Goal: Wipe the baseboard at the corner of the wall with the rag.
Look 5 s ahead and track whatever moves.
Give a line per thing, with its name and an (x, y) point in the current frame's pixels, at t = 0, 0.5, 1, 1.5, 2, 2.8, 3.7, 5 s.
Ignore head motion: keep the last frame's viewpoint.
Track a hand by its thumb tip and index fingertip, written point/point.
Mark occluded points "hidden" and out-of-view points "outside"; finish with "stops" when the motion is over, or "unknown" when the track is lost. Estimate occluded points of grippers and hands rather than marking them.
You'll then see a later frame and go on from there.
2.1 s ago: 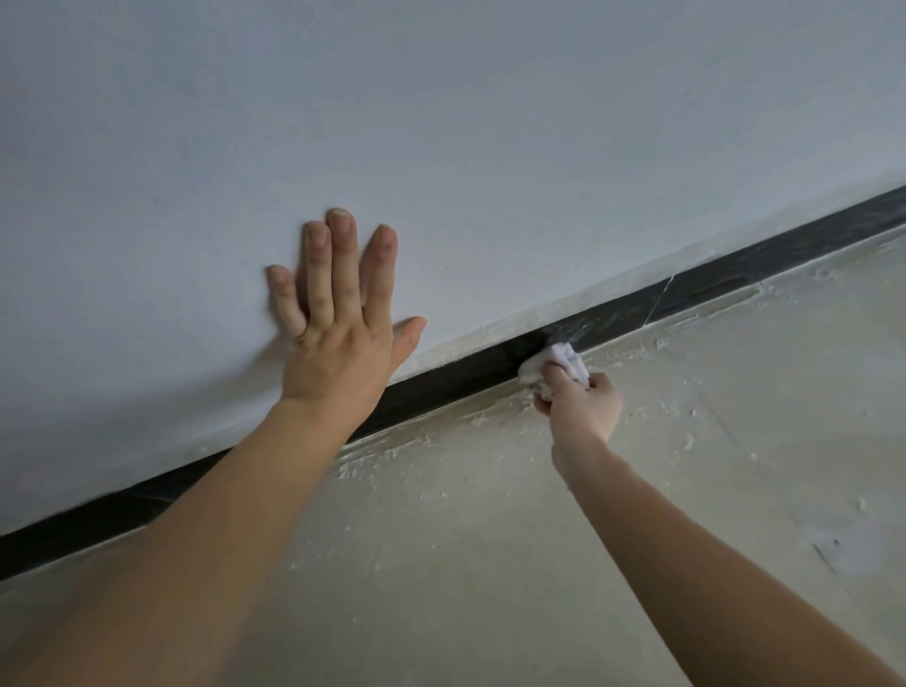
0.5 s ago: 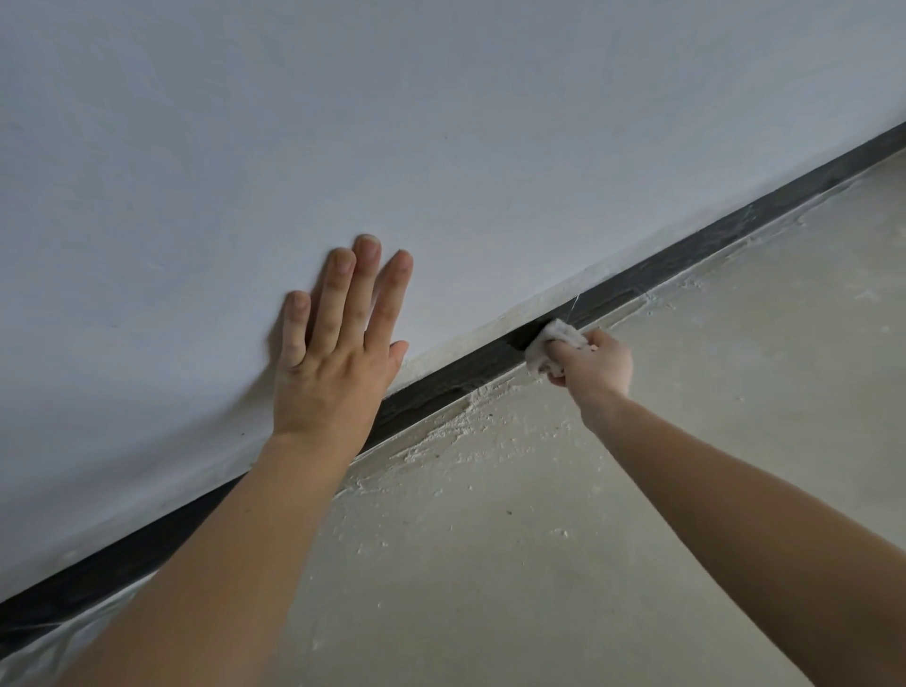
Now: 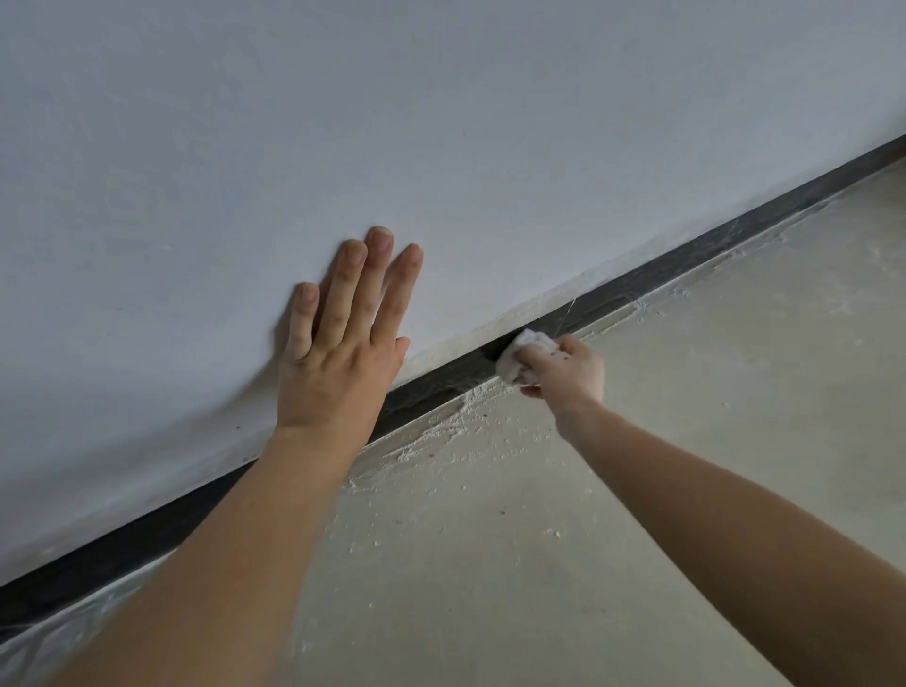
crumpled white rag: (525, 356) (542, 358) (596, 315) (563, 334) (605, 347) (619, 298) (666, 268) (664, 289)
left hand: (399, 325)/(405, 249) (501, 280)/(524, 184) (522, 268)/(524, 187) (523, 265)/(525, 184) (582, 260)/(570, 172) (650, 192)/(691, 90) stops
right hand: (517, 354)/(532, 356) (542, 361)/(556, 364) (597, 310)/(609, 317) (564, 333)/(581, 335) (604, 355)/(609, 358) (614, 304)/(642, 305) (662, 273)/(687, 277) (668, 291)/(668, 293)

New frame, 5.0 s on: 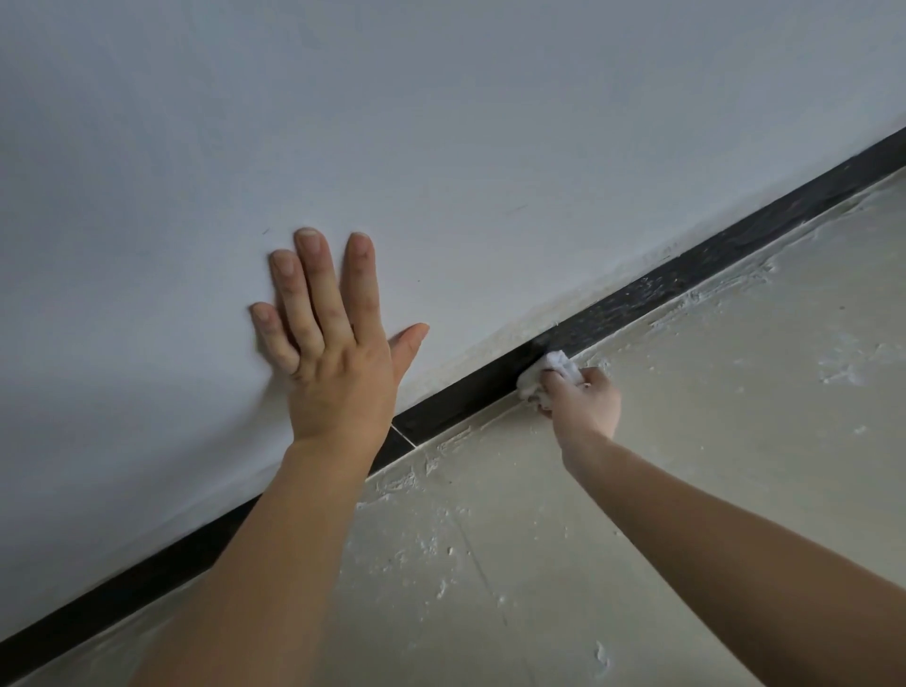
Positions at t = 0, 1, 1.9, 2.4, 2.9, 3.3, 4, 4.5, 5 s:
crumpled white rag: (548, 375) (568, 366) (554, 347) (600, 337) (657, 316) (585, 349) (619, 344) (675, 295) (617, 342)
left hand: (422, 307)/(343, 237) (480, 305)/(447, 237) (476, 305)/(448, 235) (491, 305)/(456, 231) (547, 286)/(508, 205) (609, 224)/(612, 117) (636, 209)/(576, 132) (647, 199)/(579, 137) (637, 204)/(570, 138)
right hand: (551, 378)/(555, 379) (566, 370)/(574, 371) (545, 345)/(564, 354) (598, 340)/(610, 338) (655, 315)/(658, 320) (580, 353)/(588, 346) (617, 348)/(621, 348) (676, 293)/(676, 291) (619, 353)/(622, 348)

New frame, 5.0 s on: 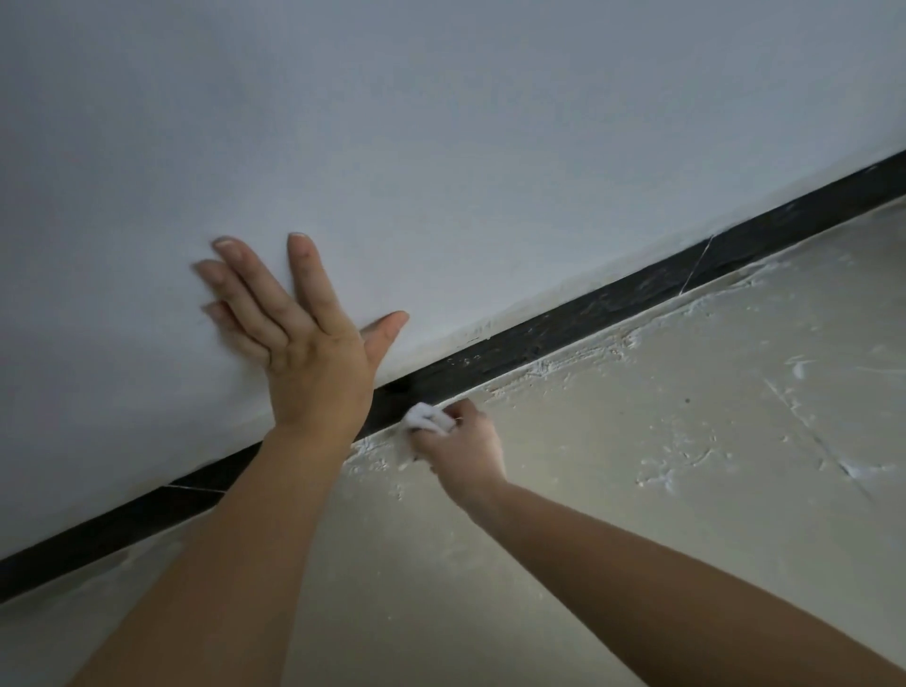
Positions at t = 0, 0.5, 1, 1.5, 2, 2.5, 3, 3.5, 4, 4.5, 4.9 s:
crumpled white rag: (425, 421) (459, 378) (440, 396) (501, 357) (531, 358) (565, 329) (498, 380) (627, 323) (627, 314) (579, 325) (630, 315)
left hand: (405, 297)/(282, 241) (394, 301)/(281, 240) (392, 307)/(285, 244) (393, 305)/(288, 235) (451, 296)/(397, 190) (492, 258)/(451, 154) (495, 261)/(462, 157) (487, 264)/(455, 162) (486, 266)/(456, 162) (484, 267)/(458, 164) (569, 242)/(534, 125)
right hand: (421, 434)/(431, 427) (455, 383)/(467, 385) (438, 401)/(453, 408) (500, 359)/(518, 366) (526, 365)/(533, 365) (561, 333)/(576, 338) (499, 382)/(507, 386) (619, 330)/(627, 332) (618, 317)/(630, 315) (581, 329)/(596, 333) (632, 311)/(656, 314)

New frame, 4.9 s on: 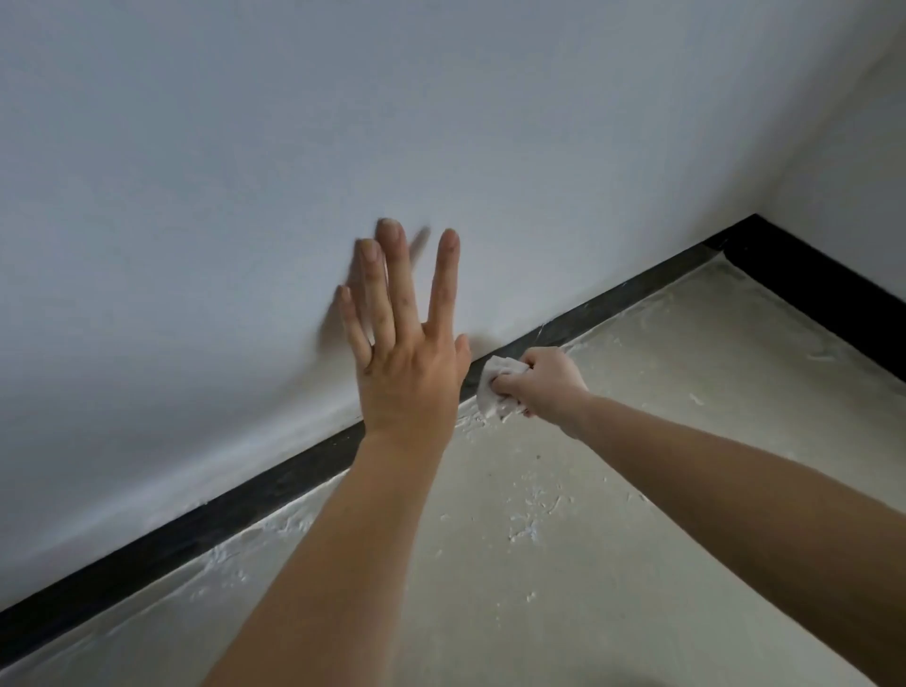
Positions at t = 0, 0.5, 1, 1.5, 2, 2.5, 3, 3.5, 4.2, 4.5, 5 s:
crumpled white rag: (498, 384) (523, 359) (532, 381) (490, 434) (520, 360) (499, 393) (573, 341) (563, 335) (573, 327) (605, 313) (559, 347)
left hand: (454, 324)/(437, 233) (456, 305)/(430, 224) (476, 293)/(412, 239) (534, 263)/(559, 167) (534, 262)/(545, 166) (523, 269)/(550, 173) (523, 270)/(548, 171) (523, 269)/(545, 171) (560, 250)/(560, 154) (565, 246)/(533, 164) (570, 241)/(537, 167)
right hand: (499, 381)/(518, 383) (529, 353)/(549, 352) (526, 377)/(536, 379) (486, 430)/(488, 424) (519, 362)/(532, 368) (497, 400)/(506, 395) (572, 341)/(577, 340) (558, 339)/(581, 339) (573, 326)/(588, 330) (603, 313)/(607, 321) (558, 350)/(563, 345)

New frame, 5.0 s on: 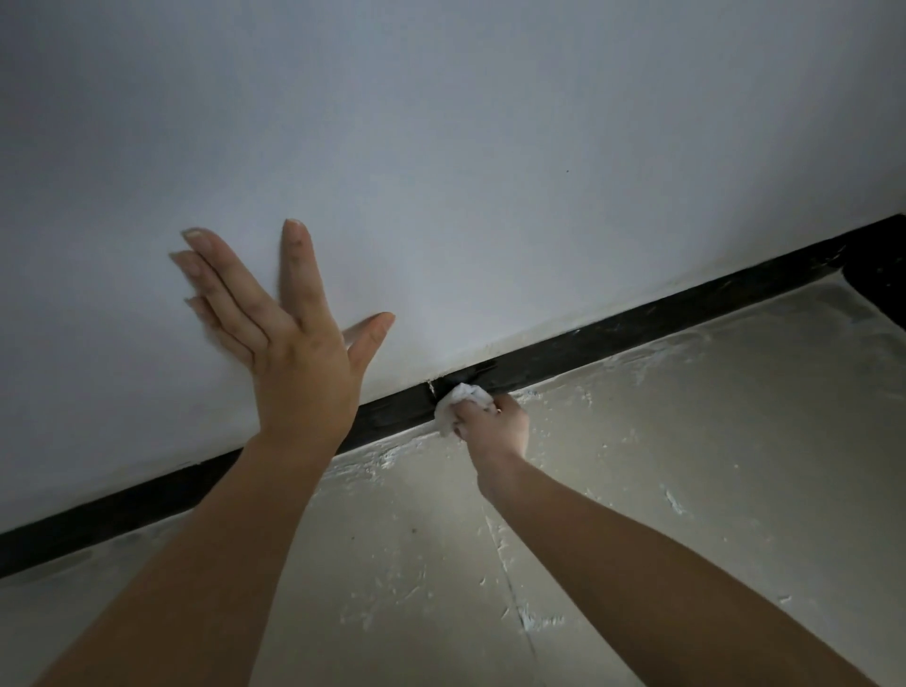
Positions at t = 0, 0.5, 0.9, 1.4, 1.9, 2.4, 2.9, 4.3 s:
crumpled white rag: (462, 407) (567, 373) (514, 380) (572, 375) (571, 349) (515, 400) (614, 356) (645, 329)
left hand: (397, 300)/(283, 223) (396, 302)/(285, 221) (485, 303)/(463, 207) (469, 298)/(460, 208) (475, 299)/(466, 202) (474, 297)/(463, 207) (478, 297)/(476, 199) (545, 283)/(555, 190)
right hand: (461, 410)/(466, 405) (564, 377)/(570, 377) (509, 386)/(517, 382) (562, 383)/(574, 376) (564, 355)/(578, 349) (506, 404)/(524, 402) (605, 358)/(617, 356) (640, 323)/(655, 325)

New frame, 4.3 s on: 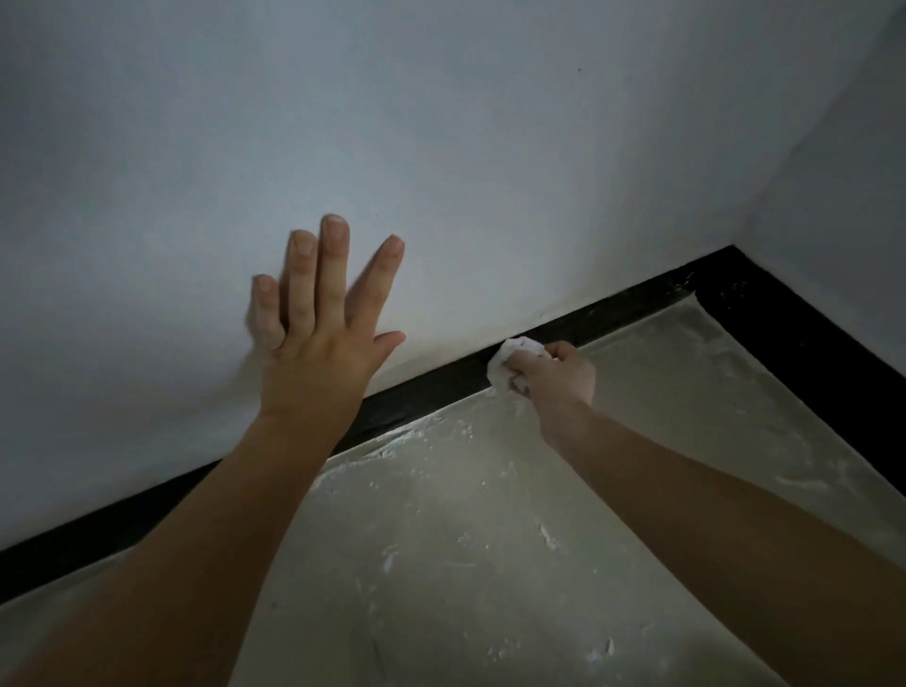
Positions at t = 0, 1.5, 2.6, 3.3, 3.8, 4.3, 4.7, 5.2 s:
crumpled white rag: (514, 361) (578, 337) (671, 331) (700, 280) (710, 280) (662, 307) (617, 320) (669, 303)
left hand: (400, 324)/(378, 232) (570, 257)/(629, 165) (596, 246)/(666, 160) (619, 249)/(656, 163) (623, 247)/(664, 160) stops
right hand: (510, 356)/(523, 357) (573, 330)/(587, 331) (671, 323)/(679, 330) (699, 296)/(690, 298) (709, 294)/(697, 292) (660, 317)/(653, 310) (607, 331)/(605, 312) (664, 305)/(660, 300)

